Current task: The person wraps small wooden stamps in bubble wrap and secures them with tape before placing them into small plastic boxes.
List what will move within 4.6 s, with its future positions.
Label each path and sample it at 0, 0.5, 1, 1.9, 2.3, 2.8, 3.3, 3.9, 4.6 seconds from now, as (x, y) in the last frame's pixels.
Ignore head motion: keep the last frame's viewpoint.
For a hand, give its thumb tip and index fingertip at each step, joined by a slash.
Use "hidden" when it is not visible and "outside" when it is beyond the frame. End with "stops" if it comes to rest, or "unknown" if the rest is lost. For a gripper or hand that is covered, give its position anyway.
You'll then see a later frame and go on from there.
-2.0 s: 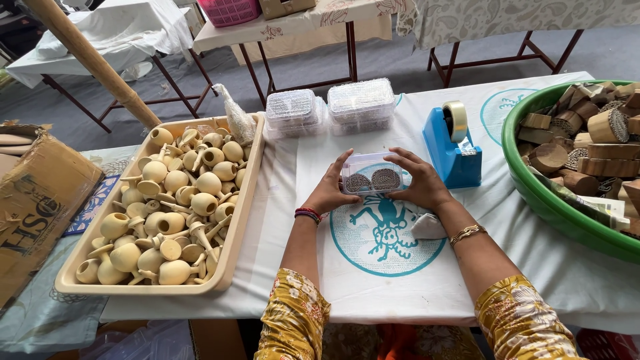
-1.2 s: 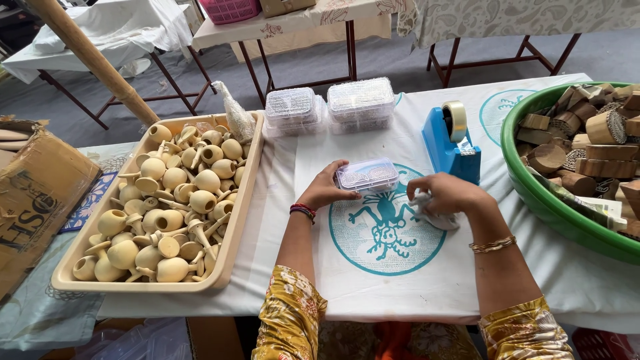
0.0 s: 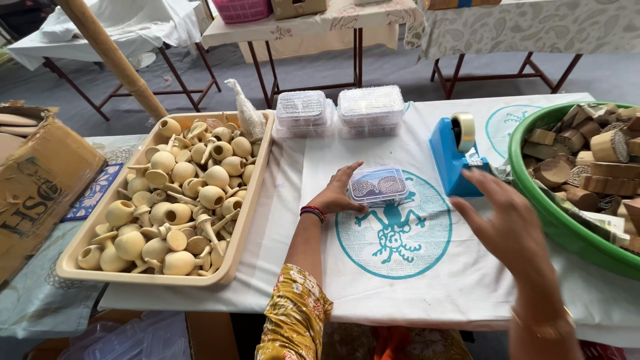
bubble wrap sheet: hidden hidden hidden (424, 165) (400, 163) (382, 153) (397, 159) (331, 140) (336, 134)
left hand: (367, 216)/(362, 161) (370, 206)/(361, 161) (379, 185)/(361, 144) (366, 151)/(372, 148) (315, 141)/(319, 143) (312, 140)/(317, 141) (287, 140)/(286, 131) (281, 141)/(289, 135) (324, 154)/(317, 125)

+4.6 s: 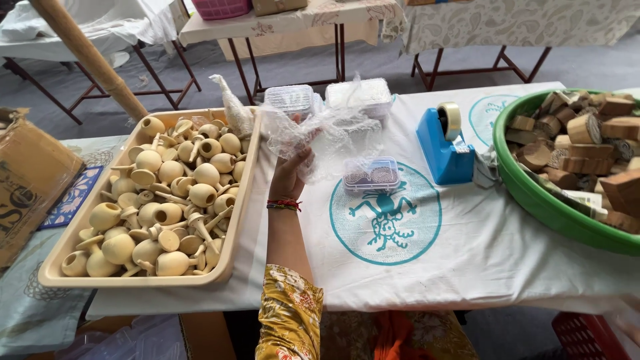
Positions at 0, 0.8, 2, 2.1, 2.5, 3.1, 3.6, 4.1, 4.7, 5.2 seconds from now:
clear plastic box with two wooden stamps: (371, 175) (371, 175) (371, 175) (371, 175) (371, 175) (371, 175) (371, 175) (369, 175) (417, 135) (381, 148)
bubble wrap sheet: (320, 130) (362, 138) (366, 126) (358, 121) (368, 116) (342, 142) (347, 143) (352, 143) (366, 170) (370, 184)
left hand: (309, 151)/(300, 122) (313, 146)/(326, 148) (357, 186)/(346, 175) (360, 184)/(343, 175) (357, 178)/(344, 160) (289, 172)/(288, 158) (352, 180)/(352, 157) (364, 193)/(345, 155) (384, 221)/(370, 173) (347, 172)/(345, 173)
right hand: (375, 172)/(365, 144) (415, 140)/(414, 137) unknown

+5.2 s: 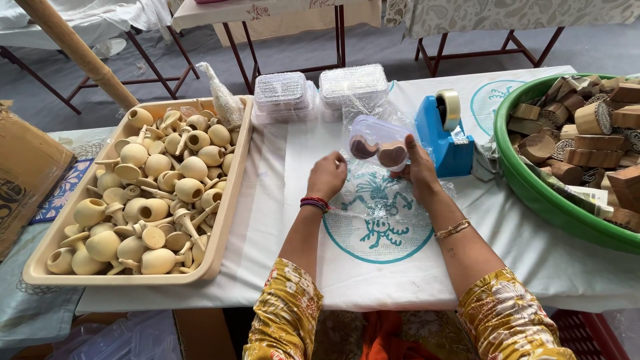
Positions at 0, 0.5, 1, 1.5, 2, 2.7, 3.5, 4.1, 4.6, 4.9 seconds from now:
clear plastic box with two wooden stamps: (380, 142) (386, 161) (380, 169) (373, 173) (373, 173) (375, 178) (365, 170) (365, 171) (363, 169) (365, 176)
bubble wrap sheet: (370, 178) (370, 174) (370, 171) (373, 167) (369, 160) (369, 154) (363, 155) (367, 155) (364, 159) (367, 170)
left hand: (347, 165)/(346, 166) (324, 170)/(321, 156) (314, 170)/(321, 168) (330, 156)/(339, 162) (321, 161)/(316, 160) (373, 177)/(372, 158) (317, 159)/(311, 162) (338, 129)/(331, 115) (337, 135)/(328, 129) (350, 150)/(348, 153)
right hand: (411, 137)/(394, 145) (410, 147)/(401, 160) (388, 188)/(396, 147) (413, 173)/(407, 146) (399, 153)/(399, 143) (381, 164)/(379, 158) (365, 176)/(364, 163) (361, 182)/(360, 164) (357, 191)/(356, 164) (357, 192)/(358, 167)

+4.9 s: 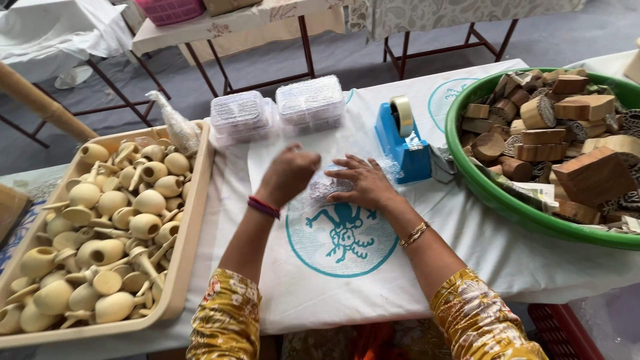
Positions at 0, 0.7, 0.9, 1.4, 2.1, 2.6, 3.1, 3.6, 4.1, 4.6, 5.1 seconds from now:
clear plastic box with two wooden stamps: (333, 186) (337, 184) (333, 184) (333, 178) (317, 180) (320, 190) (319, 189) (323, 189) stops
bubble wrap sheet: (335, 180) (335, 180) (331, 182) (332, 176) (318, 177) (321, 187) (320, 185) (321, 184) (316, 187) (313, 183) (312, 183)
left hand: (315, 162)/(314, 165) (326, 203)/(328, 178) (325, 201)/(328, 188) (317, 193)/(318, 193) (305, 183)/(304, 183) (316, 197)/(309, 185) (313, 188)/(306, 175) (307, 176)/(305, 175) (255, 170)/(253, 164) (256, 175)/(254, 171) (266, 205)/(276, 179)
right hand: (327, 203)/(327, 177) (341, 194)/(349, 175) (363, 164)/(363, 139) (383, 171)/(376, 168) (331, 188)/(326, 172) (341, 178)/(343, 175) (332, 187)/(326, 162) (333, 186)/(328, 166) (334, 184)/(332, 173) stops

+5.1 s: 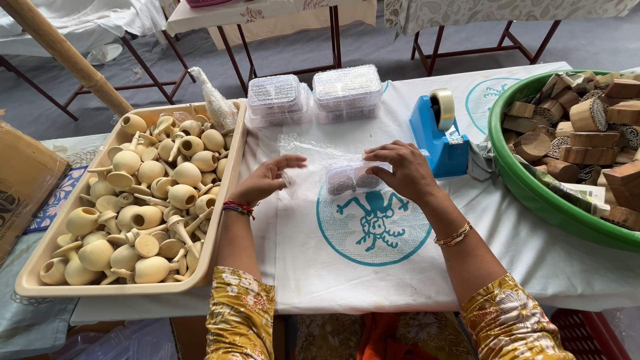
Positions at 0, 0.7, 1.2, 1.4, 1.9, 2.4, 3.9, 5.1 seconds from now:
bubble wrap sheet: (342, 169) (344, 172) (348, 172) (356, 168) (355, 171) (350, 173) (356, 171) (361, 166)
left hand: (294, 187)/(305, 163) (306, 196)/(315, 179) (298, 143)/(289, 126) (363, 181)/(357, 148) (359, 179)/(352, 160) (322, 163)/(332, 154) (341, 167)/(344, 171) (355, 171)/(356, 160)
right hand: (366, 172)/(365, 162) (366, 171)/(366, 162) (365, 172)/(363, 163) (367, 173)/(363, 164) (366, 173)/(363, 163) (367, 175)/(364, 165) (366, 175)/(364, 159) (448, 134)/(461, 139)

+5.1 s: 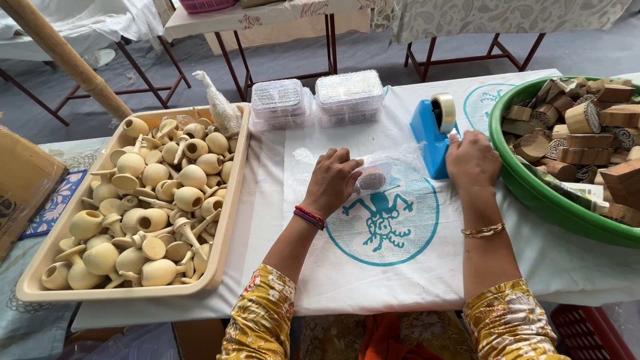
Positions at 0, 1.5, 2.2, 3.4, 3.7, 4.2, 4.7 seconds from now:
piece of clear tape: (455, 132) (459, 147) (364, 158) (363, 161) stops
left hand: (361, 173)/(362, 163) (361, 175)/(362, 162) (361, 175)/(354, 148) (362, 175)/(359, 164) stops
right hand: (450, 137)/(462, 142) (463, 149)/(465, 152) (368, 160)/(371, 145) (364, 160)/(375, 142) (366, 163)/(381, 148) (378, 163)/(371, 155) (372, 169)/(370, 161)

